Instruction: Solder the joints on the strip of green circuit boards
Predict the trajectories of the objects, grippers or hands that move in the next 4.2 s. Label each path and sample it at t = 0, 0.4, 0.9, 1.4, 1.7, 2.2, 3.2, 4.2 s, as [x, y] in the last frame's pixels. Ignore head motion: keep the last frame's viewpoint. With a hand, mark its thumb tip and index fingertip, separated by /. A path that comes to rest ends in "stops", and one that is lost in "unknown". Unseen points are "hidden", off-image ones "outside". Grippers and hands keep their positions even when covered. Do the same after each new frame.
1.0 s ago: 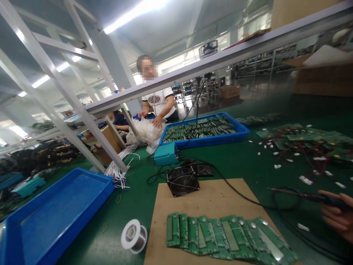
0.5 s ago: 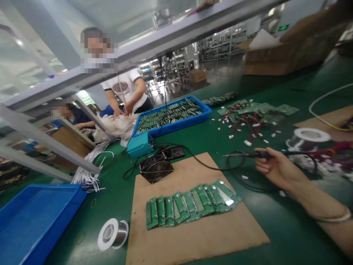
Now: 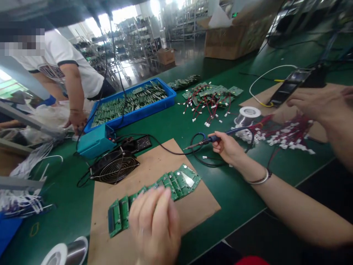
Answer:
blue-handled soldering iron: [212, 139] [210, 143] [207, 145] [205, 145] [205, 144] [205, 143] [203, 142] [203, 139]
thin solder wire: hidden [177, 179] [179, 171] [178, 169] [178, 169] [178, 167] [177, 165] [177, 164]
left hand: [171, 194]/[170, 180] [171, 183]/[172, 182] [174, 177]/[177, 177] [173, 173]/[175, 174] [174, 173]/[176, 174] [174, 172]/[176, 172] [172, 172]/[174, 170] [172, 169]/[175, 169]
right hand: [213, 132]/[210, 136] [210, 136]/[208, 141] [205, 137]/[205, 143] [202, 138]/[203, 144] [203, 138]/[203, 143] [202, 137]/[203, 142] [201, 136]/[201, 141] [200, 134]/[201, 139]

